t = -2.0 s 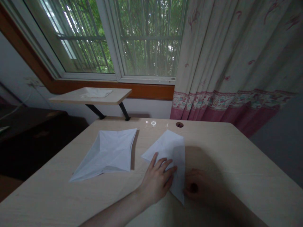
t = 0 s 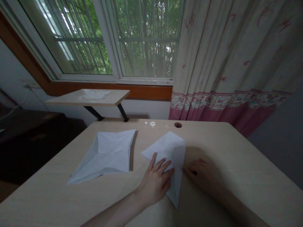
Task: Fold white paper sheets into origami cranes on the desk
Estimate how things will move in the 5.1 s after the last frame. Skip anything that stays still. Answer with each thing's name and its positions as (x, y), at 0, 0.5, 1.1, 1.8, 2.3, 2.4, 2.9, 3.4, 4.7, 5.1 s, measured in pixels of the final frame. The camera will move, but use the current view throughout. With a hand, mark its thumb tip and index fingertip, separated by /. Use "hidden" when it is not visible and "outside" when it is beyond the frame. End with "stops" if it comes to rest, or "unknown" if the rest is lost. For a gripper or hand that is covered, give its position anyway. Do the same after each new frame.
folded white origami paper: (169, 158) (170, 158) (170, 157) (170, 153) (171, 151) (172, 151) (173, 153) (173, 154) (180, 157) (183, 159)
left hand: (168, 179)/(176, 172) (169, 178)/(177, 171) (180, 203)/(181, 184) (172, 179)/(175, 173) (163, 166)/(164, 156) (160, 166)/(162, 157) (168, 181)/(177, 178) (166, 176)/(174, 171) (164, 177)/(176, 169) (164, 180)/(178, 174)
right hand: (185, 167)/(190, 176) (187, 165)/(182, 160) (186, 167)/(182, 165) (185, 165)/(186, 168) (186, 161)/(188, 167) (185, 162)/(187, 168) (183, 166)/(183, 171) (184, 170)/(178, 164) (187, 170)/(181, 168) (188, 168)/(184, 171)

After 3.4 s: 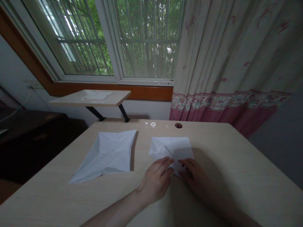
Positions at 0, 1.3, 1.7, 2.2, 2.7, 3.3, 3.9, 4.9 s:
folded white origami paper: (174, 154) (180, 157) (183, 159) (185, 160) (185, 161) stops
left hand: (166, 176)/(174, 171) (164, 177)/(176, 170) (164, 180)/(178, 174) (165, 180)/(178, 175) (167, 172)/(171, 170) (167, 168)/(165, 168) (166, 169)/(165, 168) (171, 185)/(170, 158)
right hand: (184, 170)/(179, 164) (187, 170)/(181, 168) (189, 169)/(185, 171) (185, 164)/(186, 169) (183, 165)/(184, 170) stops

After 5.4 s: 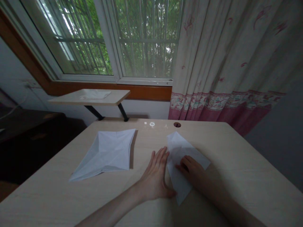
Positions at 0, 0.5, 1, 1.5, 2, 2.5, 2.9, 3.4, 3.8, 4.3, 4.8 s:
folded white origami paper: (185, 161) (184, 161) (184, 161) (184, 161) (184, 161) (182, 161) (181, 161) (180, 159) (179, 158) (180, 158) (178, 155)
left hand: (172, 196)/(170, 153) (175, 206)/(172, 155) (173, 185)/(170, 155) (164, 172)/(171, 166) (163, 171)/(174, 159) (166, 173)/(176, 164) (167, 176)/(172, 165) (164, 174)/(171, 163) (158, 166)/(168, 159) (165, 167)/(169, 162) (169, 180)/(172, 168)
right hand: (181, 164)/(180, 169) (180, 165)/(181, 170) (180, 165)/(181, 169) (180, 165)/(179, 167) (183, 164)/(177, 164) (184, 166)/(176, 162) (187, 174)/(179, 162) (183, 175)/(177, 159) (183, 177)/(177, 161) (185, 203)/(177, 160) (186, 188)/(176, 166)

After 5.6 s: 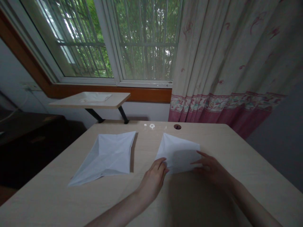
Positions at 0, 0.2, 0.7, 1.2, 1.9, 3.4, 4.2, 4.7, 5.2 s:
folded white origami paper: (177, 155) (177, 155) (176, 153) (175, 153) (173, 155) (171, 157) stops
left hand: (166, 169)/(168, 167) (165, 168)/(167, 167) (166, 168)/(168, 169) (168, 171)/(170, 171) (171, 179)/(176, 172) (176, 184)/(178, 168) (173, 178)/(177, 168) (171, 177)/(177, 167) unknown
right hand: (195, 168)/(192, 168) (193, 163)/(198, 170) (195, 154)/(195, 150) (191, 163)/(186, 162) (189, 160)/(189, 150) (186, 162)/(185, 153) (187, 162)/(189, 166) (186, 164)/(188, 170) (185, 169)/(187, 175)

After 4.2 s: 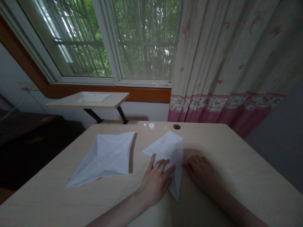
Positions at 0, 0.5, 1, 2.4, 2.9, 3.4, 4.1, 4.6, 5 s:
right hand: (186, 162)/(188, 166) (185, 165)/(187, 170) (184, 170)/(187, 175) (183, 193)/(185, 197) (180, 196)/(183, 203) (186, 170)/(178, 169) (188, 165)/(180, 160) (189, 163)/(185, 166) (187, 161)/(187, 165)

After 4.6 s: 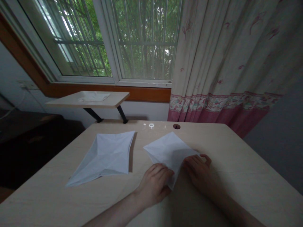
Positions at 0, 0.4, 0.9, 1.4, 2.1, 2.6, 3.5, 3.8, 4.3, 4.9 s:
folded white origami paper: (171, 156) (169, 152) (171, 150) (169, 151) (172, 152) (176, 154) (182, 158) (184, 160) (183, 160) (182, 164)
left hand: (166, 185)/(174, 175) (168, 173)/(168, 169) (163, 179)/(170, 173) (166, 182)/(178, 173) (164, 174)/(172, 164) (163, 173)/(171, 165) (167, 174)/(173, 167) (167, 178)/(176, 172) (166, 175)/(175, 171) (164, 168)/(163, 168)
right hand: (188, 163)/(184, 165) (186, 160)/(187, 164) (186, 160)/(188, 165) (185, 163)/(183, 164) (185, 169)/(177, 165) (183, 172)/(176, 166) (186, 175)/(178, 172) (186, 171)/(182, 174) (181, 163)/(183, 168) (180, 168)/(182, 174)

